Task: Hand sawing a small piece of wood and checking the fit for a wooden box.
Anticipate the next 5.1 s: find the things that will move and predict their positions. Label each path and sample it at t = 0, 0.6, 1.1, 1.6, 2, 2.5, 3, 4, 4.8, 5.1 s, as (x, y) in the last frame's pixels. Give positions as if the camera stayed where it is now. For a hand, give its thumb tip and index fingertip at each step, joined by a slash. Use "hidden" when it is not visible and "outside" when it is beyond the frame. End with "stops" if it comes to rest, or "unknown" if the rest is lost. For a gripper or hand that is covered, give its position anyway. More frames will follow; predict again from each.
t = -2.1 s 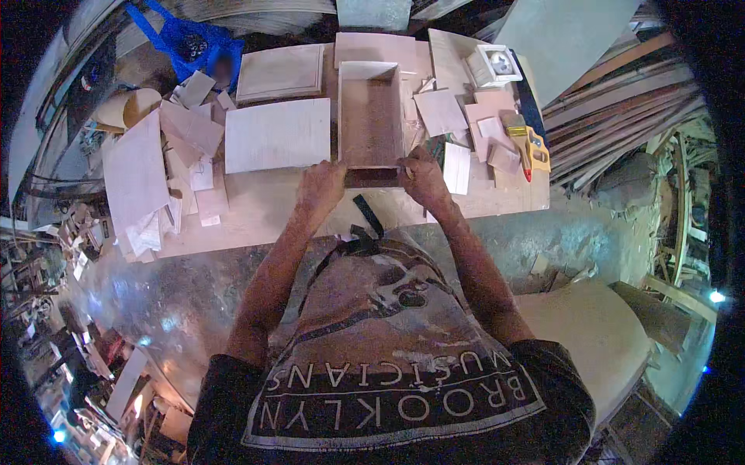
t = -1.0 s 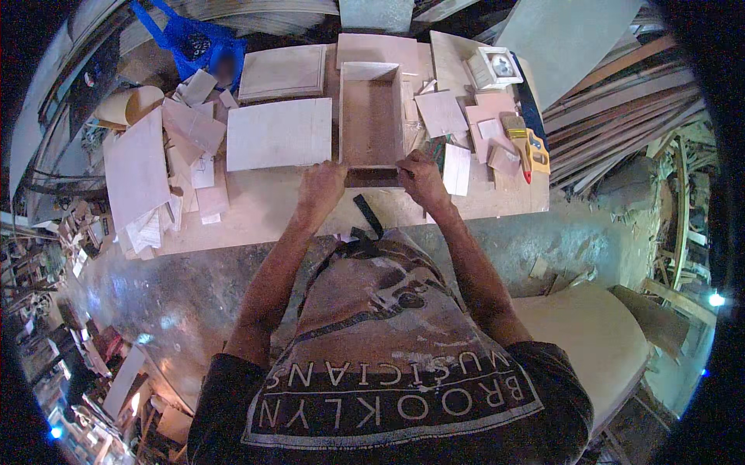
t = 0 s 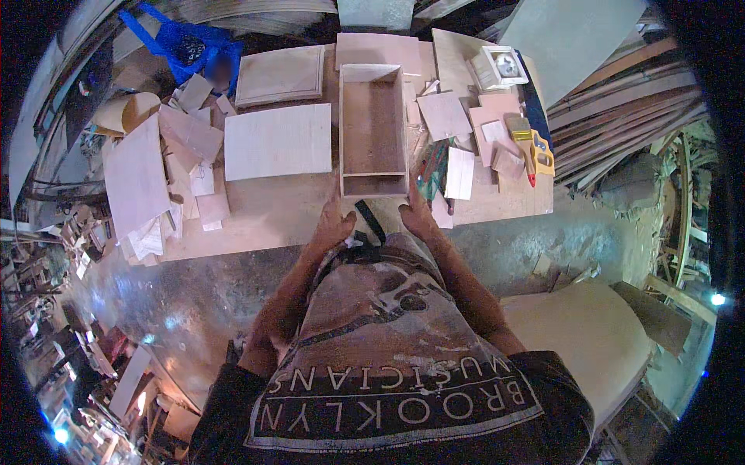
left hand: (354, 211)/(341, 178) (361, 214)/(346, 180) (362, 228)/(343, 195) (364, 226)/(348, 192) (336, 226)/(335, 201) (383, 188)/(386, 174) (378, 182)/(377, 178) (353, 193)/(352, 184) (342, 200)/(350, 172) (341, 192)/(352, 175)
right hand: (406, 209)/(411, 170) (405, 211)/(412, 172) (403, 221)/(406, 188) (406, 219)/(408, 182) (406, 212)/(412, 176) (397, 204)/(407, 173) (400, 205)/(407, 174) (423, 214)/(426, 178) (408, 186)/(405, 174) (408, 185)/(404, 174)

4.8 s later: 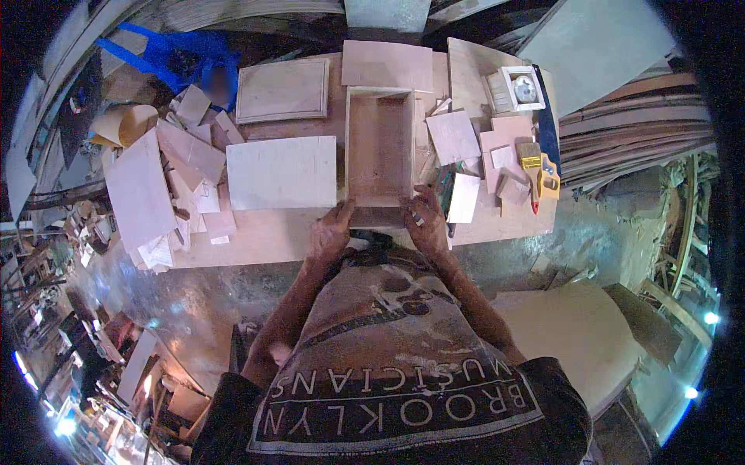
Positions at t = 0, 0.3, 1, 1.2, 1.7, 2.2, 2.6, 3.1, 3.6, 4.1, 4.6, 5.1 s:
right hand: (408, 211)/(406, 200) (408, 209)/(405, 199) (409, 208)/(403, 197) (410, 207)/(407, 190) (414, 204)/(410, 192) (411, 202)/(404, 194) (411, 199)/(405, 189) (415, 198)/(408, 186) (415, 210)/(419, 188) (398, 224)/(407, 194) (401, 223)/(408, 195) (406, 228)/(413, 201)

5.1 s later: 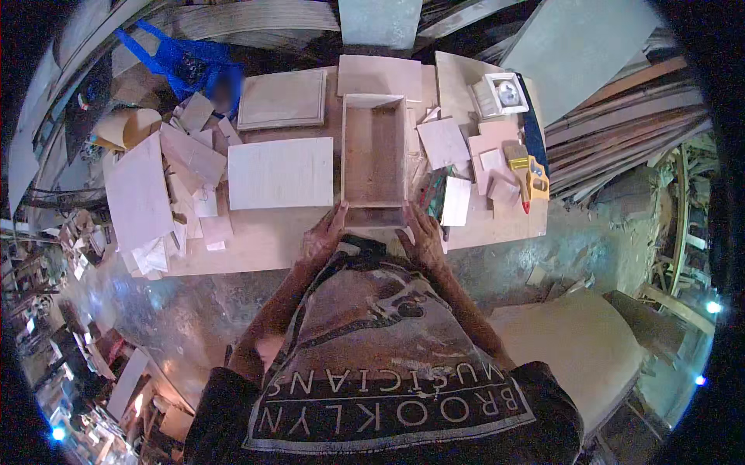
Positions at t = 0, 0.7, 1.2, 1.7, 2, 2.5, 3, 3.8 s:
left hand: (344, 231)/(344, 203) (340, 239)/(341, 208) (343, 237)/(344, 208) (339, 238)/(344, 210) (338, 238)/(344, 209) (335, 241)/(334, 217) (333, 236)/(341, 204) (345, 236)/(346, 207)

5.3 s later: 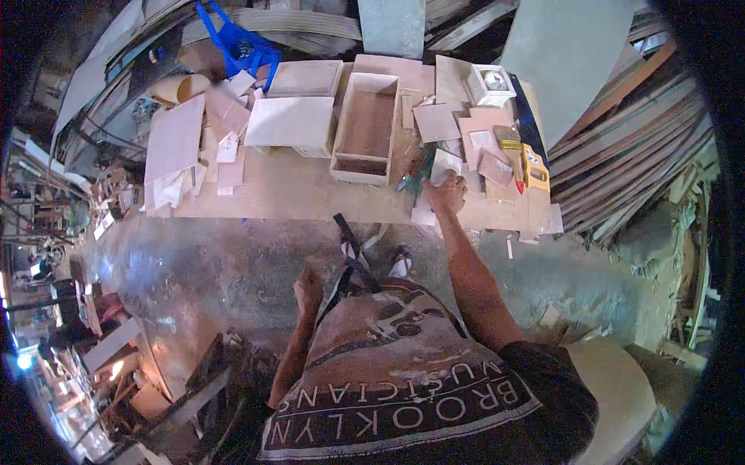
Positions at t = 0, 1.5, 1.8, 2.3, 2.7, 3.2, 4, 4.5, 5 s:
small pale rectangular plywood piece: (446, 167) (314, 210) (309, 220) (334, 214) (354, 187) (365, 155) (372, 114) (368, 111) (365, 112)
left hand: (314, 274)/(313, 276) (312, 208)/(319, 200) (306, 213)/(310, 198) (319, 191)/(322, 187) (333, 176)/(335, 169) (345, 148)/(346, 134) (346, 115)/(345, 110) stops
right hand: (424, 182)/(452, 172) (345, 230)/(357, 206) (350, 216)/(345, 207) (370, 209)/(366, 199) (392, 185)/(391, 172) (400, 161)/(406, 146) (407, 132)/(407, 121) (405, 123)/(402, 111) (402, 123)/(399, 112)

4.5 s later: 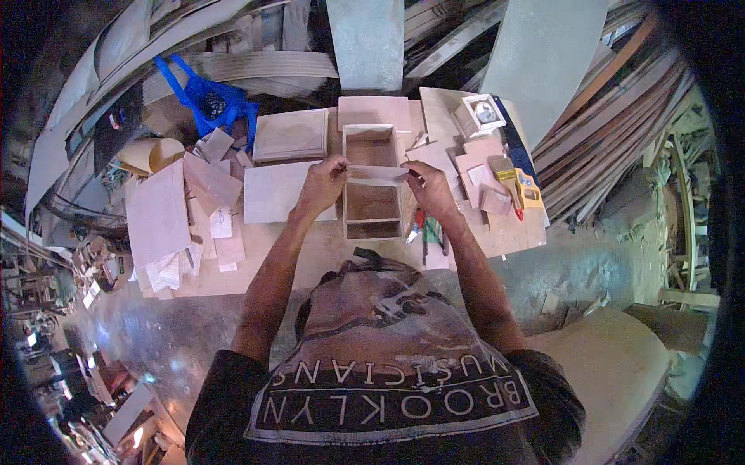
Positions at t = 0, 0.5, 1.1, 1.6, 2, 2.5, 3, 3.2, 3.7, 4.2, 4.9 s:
small pale rectangular plywood piece: (376, 174) (373, 176) (376, 176) (378, 224) (355, 233) (377, 226) (350, 264) (333, 267) (317, 268) (312, 269) (304, 270)
squarish pale plywood piece: (433, 159) (433, 159) (433, 159) (433, 159) (425, 160) (456, 170) (363, 234) (342, 235) (319, 250) (307, 261) (299, 255)
left hand: (347, 173)/(346, 164) (345, 175)/(342, 168) (346, 175)/(344, 168) (355, 224)/(353, 211) (337, 230)/(322, 214) (354, 232)/(342, 216) (328, 266)/(319, 253) (314, 274)/(303, 252) (304, 279)/(295, 262) (316, 296)/(308, 278) (297, 285)/(286, 268)
right hand: (410, 177)/(405, 165) (407, 177)/(403, 166) (407, 178)/(405, 166) (417, 226)/(416, 227) (418, 177)/(443, 146) (476, 187)/(476, 180) (386, 275)/(377, 259) (367, 273)/(359, 256) (326, 281)/(334, 247) (326, 265)/(343, 257) (333, 264)/(340, 252)

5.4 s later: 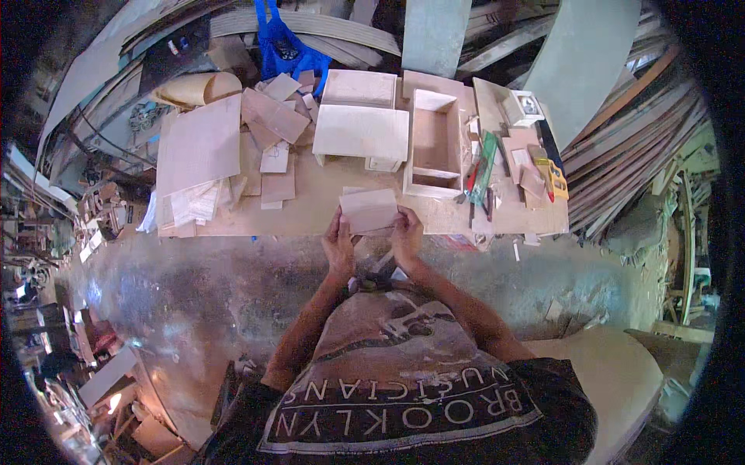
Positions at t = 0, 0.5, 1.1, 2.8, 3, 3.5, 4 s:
small pale rectangular plywood piece: (369, 210) (367, 213) (368, 211) (375, 205) (363, 216) (323, 205) (300, 206)
squarish pale plywood piece: (363, 192) (365, 206) (369, 225) (336, 185) stops
pinkish-brown plywood offcut: (277, 185) (277, 185) (277, 185) (281, 184) (268, 189) (263, 211) (263, 215)
left hand: (346, 219)/(343, 207) (344, 226)/(342, 213) (350, 232)/(340, 215) (307, 192)/(289, 189) (292, 199)/(260, 190) (274, 230)/(252, 204) (279, 224)/(265, 204)
right hand: (396, 214)/(396, 206) (393, 217)/(393, 211) (394, 216)/(394, 209) (390, 204)/(392, 205) (385, 215)/(385, 214) (345, 206)/(345, 200) (317, 207)/(319, 200)

